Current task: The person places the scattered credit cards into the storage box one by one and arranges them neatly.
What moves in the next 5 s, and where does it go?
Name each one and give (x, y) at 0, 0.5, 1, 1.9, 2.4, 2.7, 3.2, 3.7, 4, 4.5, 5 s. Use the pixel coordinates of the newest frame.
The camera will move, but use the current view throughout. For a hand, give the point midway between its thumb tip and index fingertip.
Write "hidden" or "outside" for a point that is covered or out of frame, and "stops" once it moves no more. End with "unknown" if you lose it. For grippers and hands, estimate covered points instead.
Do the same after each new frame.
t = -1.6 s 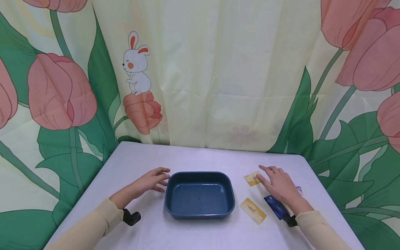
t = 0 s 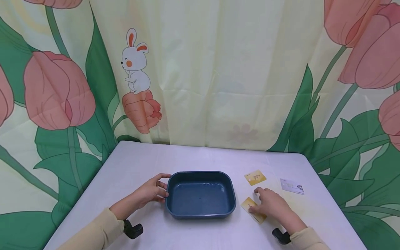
yellow credit card: (253, 210) (253, 210) (253, 208) (255, 198) (255, 192) (253, 187) (246, 183) (234, 181) (227, 180) (220, 181) (214, 183)
right hand: (254, 204) (255, 208) (256, 205) (261, 191) (262, 185) (259, 181) (251, 176) (241, 174) (232, 173) (225, 174) (218, 176)

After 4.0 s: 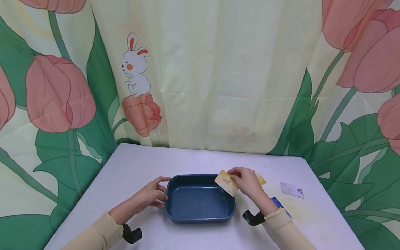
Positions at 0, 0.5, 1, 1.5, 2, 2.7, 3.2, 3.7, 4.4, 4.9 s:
yellow credit card: (226, 183) (220, 184) (214, 186) (206, 189) (200, 193) (192, 199) (188, 204) (185, 208) (185, 211) (186, 211)
right hand: (232, 176) (225, 177) (218, 179) (210, 181) (204, 186) (194, 192) (190, 196) (187, 201) (186, 207) (186, 207)

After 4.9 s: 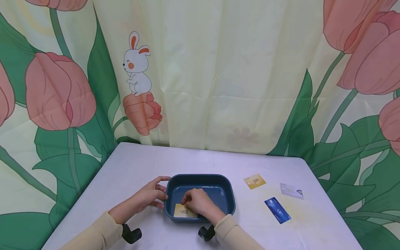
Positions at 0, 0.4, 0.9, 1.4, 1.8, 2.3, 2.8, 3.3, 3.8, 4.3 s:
right hand: (186, 206) (186, 205) (188, 201) (195, 195) (204, 188) (213, 183) (225, 180) (235, 180) (245, 180) (258, 184)

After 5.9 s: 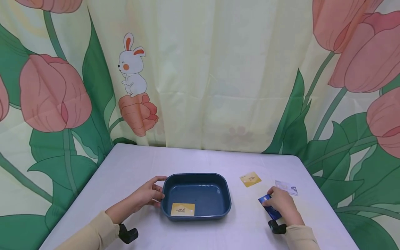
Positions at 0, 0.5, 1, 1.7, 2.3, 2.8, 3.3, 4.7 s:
blue credit card: (271, 207) (265, 208) (248, 188) (243, 181) (235, 179) (227, 181) (220, 189) (210, 202)
right hand: (269, 201) (267, 197) (262, 191) (257, 184) (249, 181) (240, 183) (233, 186) (220, 205)

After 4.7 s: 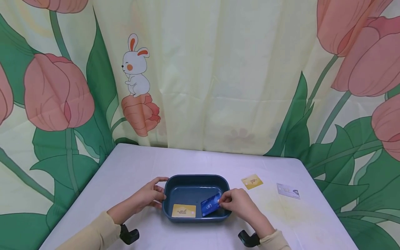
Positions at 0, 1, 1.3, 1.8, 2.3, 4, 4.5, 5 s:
right hand: (222, 207) (228, 204) (231, 201) (238, 195) (252, 187) (291, 192) stops

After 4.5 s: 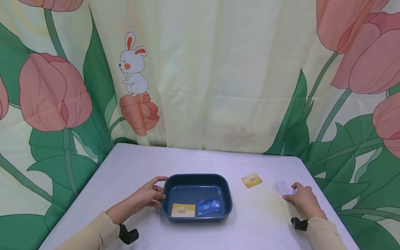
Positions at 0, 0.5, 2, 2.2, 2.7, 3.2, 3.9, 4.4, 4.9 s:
pale lavender credit card: (285, 190) (281, 190) (273, 180) (270, 179) (264, 172) (249, 166) (234, 165) (222, 171) (213, 176)
right hand: (291, 195) (291, 192) (285, 181) (283, 179) (276, 173) (262, 168) (246, 166) (233, 172) (223, 176)

